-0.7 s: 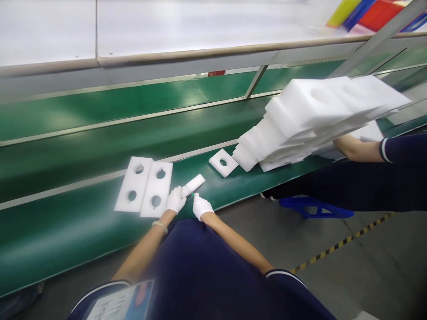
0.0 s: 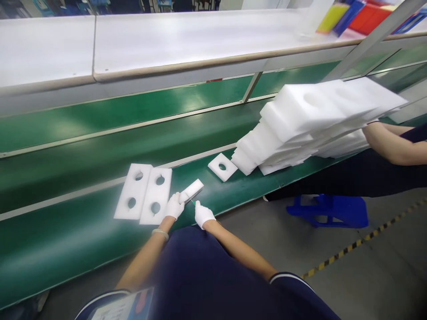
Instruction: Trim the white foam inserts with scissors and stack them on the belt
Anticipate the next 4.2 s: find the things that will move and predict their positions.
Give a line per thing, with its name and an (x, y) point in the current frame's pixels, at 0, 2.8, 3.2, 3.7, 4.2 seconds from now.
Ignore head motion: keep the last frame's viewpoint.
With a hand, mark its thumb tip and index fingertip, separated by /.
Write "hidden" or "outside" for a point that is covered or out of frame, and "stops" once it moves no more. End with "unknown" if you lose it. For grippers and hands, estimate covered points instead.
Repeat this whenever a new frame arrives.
green-handled cutting tool: (195, 203) (194, 195) (188, 197) (188, 188) (206, 186)
white square foam insert: (191, 190) (226, 159) stops
white square foam insert: (160, 180) (185, 196) (180, 205) hidden hidden
white square foam insert: (155, 209) (168, 202) (174, 191) (173, 192) (157, 191)
left hand: (181, 200)/(179, 193) (178, 195)/(160, 193) (181, 200)/(163, 185) (180, 209)/(164, 191) (152, 204)/(142, 186)
right hand: (197, 209)/(195, 201) (189, 198)/(190, 193) (185, 199)/(185, 199) (186, 191)/(185, 189) (203, 193)/(202, 190)

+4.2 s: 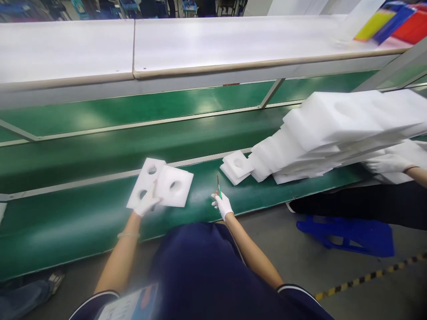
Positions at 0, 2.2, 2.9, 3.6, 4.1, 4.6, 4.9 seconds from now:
green-handled cutting tool: (219, 188) hidden hidden (260, 211) (247, 200) (210, 183) (198, 195)
white square foam insert: hidden hidden hidden (227, 158) (240, 164) stops
white square foam insert: (175, 187) (193, 184) (193, 184) (193, 184) (184, 175) (187, 180) (192, 189)
right hand: (215, 195)/(214, 192) (197, 218)/(193, 209) unknown

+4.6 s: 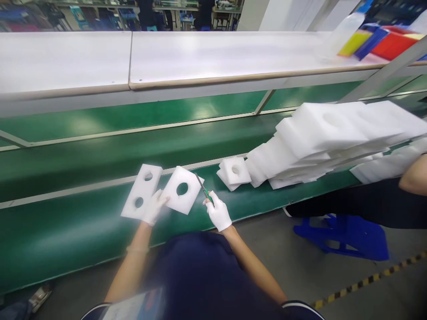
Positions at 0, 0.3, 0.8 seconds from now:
green-handled cutting tool: (206, 191) (194, 203) (186, 203)
white square foam insert: (182, 189) (187, 197) (186, 194)
left hand: (168, 196)/(166, 193) (179, 206)/(176, 203) (178, 208)/(177, 203)
right hand: (207, 201)/(205, 196) (197, 209)/(196, 204) (193, 212)/(189, 206)

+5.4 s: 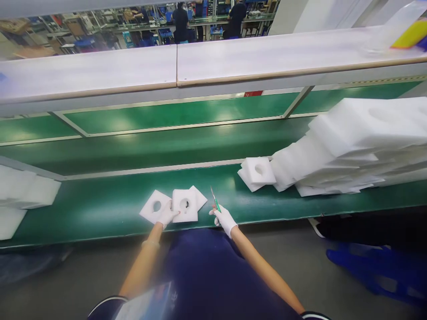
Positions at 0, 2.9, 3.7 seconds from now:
green-handled cutting tool: (216, 201) (175, 209) (206, 193)
white square foam insert: hidden (166, 197) (146, 203)
right hand: (213, 210)/(211, 206) (179, 215)/(180, 213) (204, 199)/(205, 200)

